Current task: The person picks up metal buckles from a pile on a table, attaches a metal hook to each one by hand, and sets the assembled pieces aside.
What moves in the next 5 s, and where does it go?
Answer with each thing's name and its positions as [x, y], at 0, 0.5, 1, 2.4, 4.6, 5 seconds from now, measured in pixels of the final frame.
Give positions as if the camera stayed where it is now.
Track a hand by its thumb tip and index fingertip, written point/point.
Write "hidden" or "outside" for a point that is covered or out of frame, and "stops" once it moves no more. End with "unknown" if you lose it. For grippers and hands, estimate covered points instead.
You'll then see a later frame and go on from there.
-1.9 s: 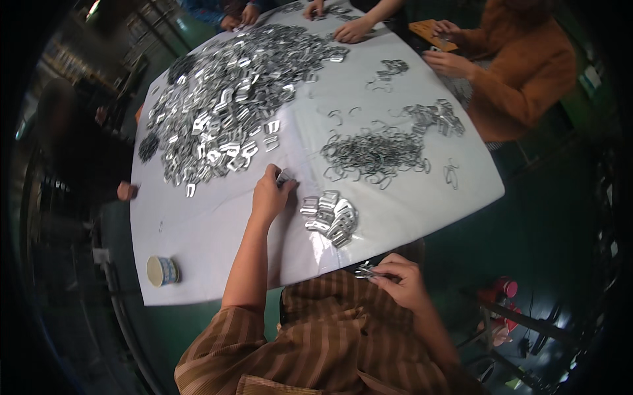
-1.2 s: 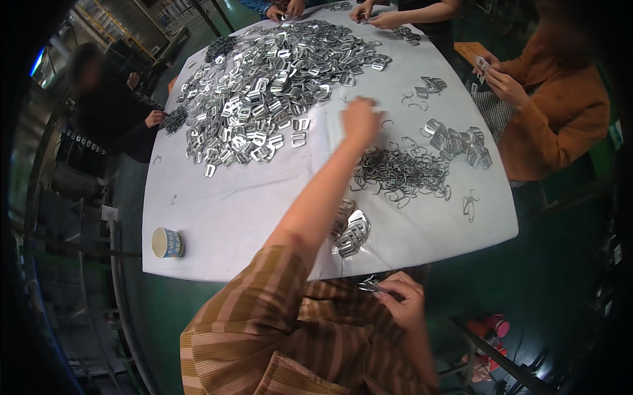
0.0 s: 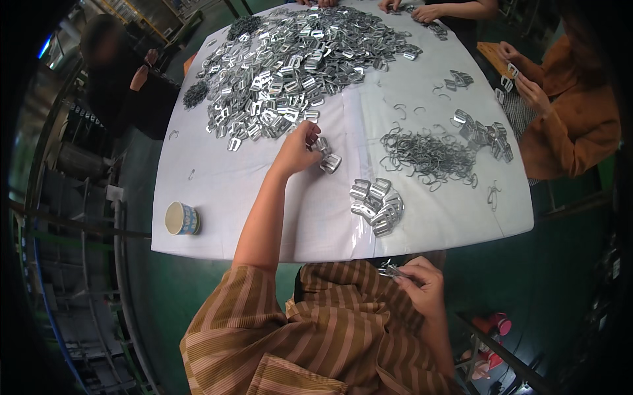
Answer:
chain of linked metal buckles: [390, 271] [389, 271] [388, 271] [388, 271] [397, 272] [403, 269]
silver metal buckle: [320, 145] [309, 156] [304, 158] hidden hidden hidden
silver metal buckle: hidden hidden hidden [307, 144] [468, 125] [470, 136]
left hand: [316, 154]/[316, 134] [307, 166]/[307, 149] [307, 162]/[303, 149] [306, 137]/[301, 137] [429, 126]/[424, 109] [453, 139]/[452, 129]

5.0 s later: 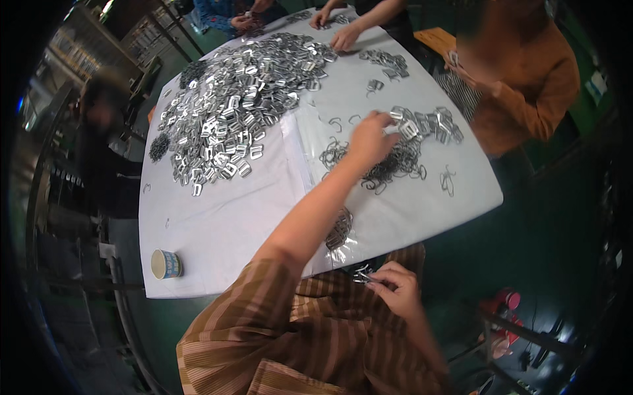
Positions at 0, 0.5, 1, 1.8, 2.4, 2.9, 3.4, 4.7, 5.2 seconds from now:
chain of linked metal buckles: [364, 276] [376, 272] [370, 273] [367, 271] [363, 276] [365, 273] [364, 267] [352, 273] [364, 259]
silver metal buckle: hidden hidden hidden hidden hidden hidden hidden [350, 229] [369, 243]
left hand: [392, 137]/[388, 127] [331, 126]/[333, 125] [315, 139]/[314, 135] [291, 141]/[291, 137] [288, 148]/[289, 145] [281, 148]/[282, 147] [346, 268]/[343, 262] [346, 277]/[344, 272] [361, 265]/[360, 259]
right hand: [370, 285]/[371, 277] [381, 279]/[382, 271] [378, 279]/[379, 272] [376, 274]/[377, 272] [377, 274]/[377, 271] [378, 278]/[377, 275] [376, 273]/[377, 270] [352, 234]/[358, 230] [369, 249]/[369, 247]

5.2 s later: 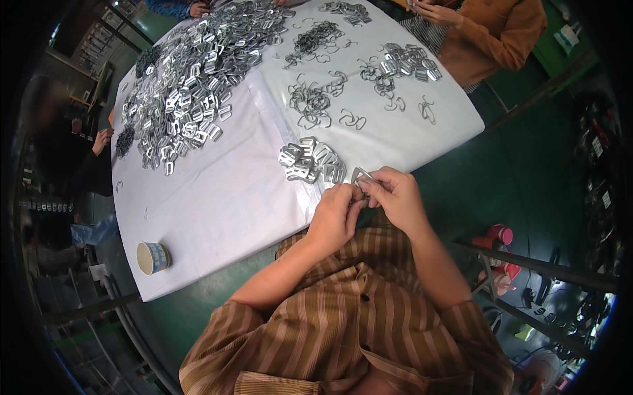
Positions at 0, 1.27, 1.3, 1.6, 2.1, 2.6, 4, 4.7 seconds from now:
chain of linked metal buckles: [359, 196] [372, 194] [372, 194] [370, 197] [347, 215] [351, 198] [365, 194] [362, 197]
silver metal buckle: [361, 178] [372, 187] [372, 187] hidden hidden hidden hidden hidden
silver metal buckle: hidden hidden hidden hidden [332, 172] [353, 176] [368, 183] [366, 187]
left hand: [356, 203]/[355, 196] [359, 197]/[358, 190] [360, 200]/[359, 192] [364, 201]/[363, 194] [348, 221]/[345, 216] [354, 205]/[349, 197] [305, 112]/[306, 115] [356, 190]/[356, 185]
right hand: [363, 184]/[362, 183] [380, 197]/[380, 193] [379, 198]/[380, 193] [375, 204]/[375, 197] [339, 179]/[347, 168] [360, 183]/[363, 180] [379, 190]/[378, 187] [375, 194]/[375, 191]

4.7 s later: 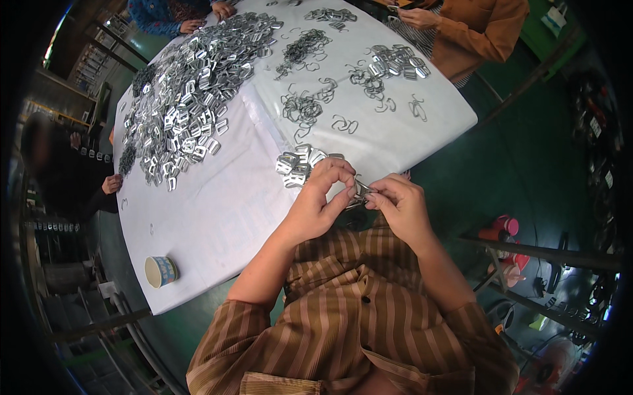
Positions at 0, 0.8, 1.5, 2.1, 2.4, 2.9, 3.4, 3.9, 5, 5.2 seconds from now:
chain of linked metal buckles: [358, 198] [350, 206] [356, 200] [371, 193] [363, 200] [358, 197] [342, 214] [344, 196] [365, 194] [366, 191]
silver metal buckle: [341, 164] [349, 164] [357, 180] [371, 185] [366, 186] hidden hidden hidden hidden hidden
silver metal buckle: hidden hidden hidden hidden hidden hidden [322, 165] [345, 175] [369, 179] [368, 177]
left hand: [351, 192]/[350, 188] [345, 208]/[344, 204] [352, 205]/[351, 198] [308, 129]/[308, 130] [291, 133]/[290, 134] [342, 196]/[341, 191] [343, 219]/[342, 213] [350, 204]/[344, 198] [304, 136]/[301, 135] [345, 173]/[343, 168]
right hand: [371, 195]/[371, 192] [343, 175]/[353, 165] [370, 192]/[376, 190] [387, 190]/[387, 187] [385, 190]/[385, 186] [367, 197]/[367, 195] [328, 172]/[337, 162] [348, 174]/[351, 174] [379, 185]/[379, 179] [378, 185]/[378, 179]

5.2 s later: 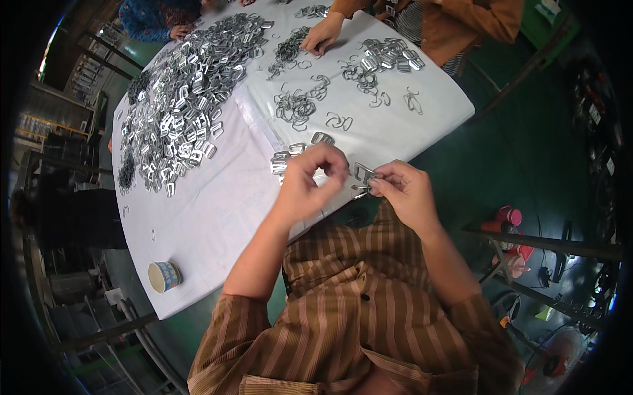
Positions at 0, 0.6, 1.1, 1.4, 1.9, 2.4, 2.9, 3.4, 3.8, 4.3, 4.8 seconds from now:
chain of linked metal buckles: [362, 188] [349, 203] [344, 196] [348, 190] [355, 189] [358, 188] [357, 190] [354, 190] [354, 188] [354, 191] [352, 208]
silver metal buckle: [322, 139] [322, 139] [334, 156] [347, 170] [358, 172] [361, 172] [359, 173] [356, 171] [354, 171] hidden hidden
left hand: [340, 171]/[338, 166] [343, 206]/[339, 201] [340, 200]/[335, 194] [346, 197]/[342, 189] [304, 143]/[306, 138] [293, 126]/[293, 125] [297, 122]/[295, 123] [303, 121]/[303, 123] [304, 129]/[301, 131] [349, 180]/[350, 176] [345, 215]/[348, 209]
right hand: [374, 181]/[374, 176] [347, 159]/[352, 151] [339, 155]/[345, 152] [354, 169]/[360, 166] [369, 173]/[374, 169] [373, 175]/[375, 169] [370, 179]/[372, 172] [368, 176]/[369, 169] [366, 174]/[366, 167] [367, 181]/[368, 173] [321, 161]/[326, 143]

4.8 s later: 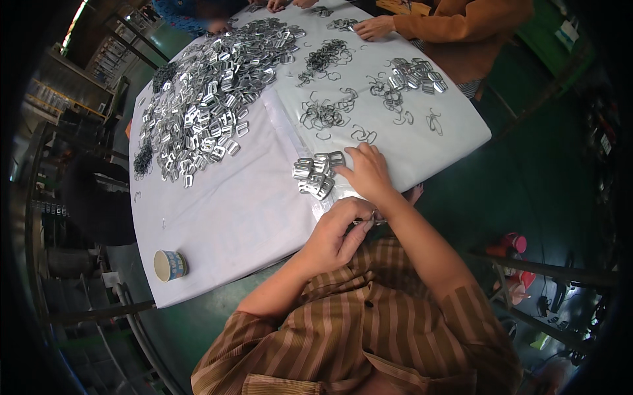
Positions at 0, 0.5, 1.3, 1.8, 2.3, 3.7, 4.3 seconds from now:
chain of linked metal buckles: [372, 218] [368, 214] [376, 199] [396, 200] [430, 198] [437, 196] [405, 204]
bunch of metal wire hooks: [143, 159] [143, 159] [143, 159] [143, 159] [143, 159] [98, 167] [203, 75]
silver metal buckle: [336, 159] [329, 167] [375, 182] [408, 188] [452, 185] [462, 181] hidden
left hand: [365, 224]/[368, 219] [366, 219]/[365, 214] [376, 207]/[374, 201] [327, 122]/[313, 108] [181, 137]/[172, 138] [99, 167]/[88, 162] [208, 90]/[204, 60]
right hand: [342, 171]/[349, 154] [330, 158]/[340, 145] [386, 188]/[389, 184] [419, 194]/[424, 191] [462, 193]/[464, 190] [472, 191]/[474, 183] [422, 206]/[427, 200]

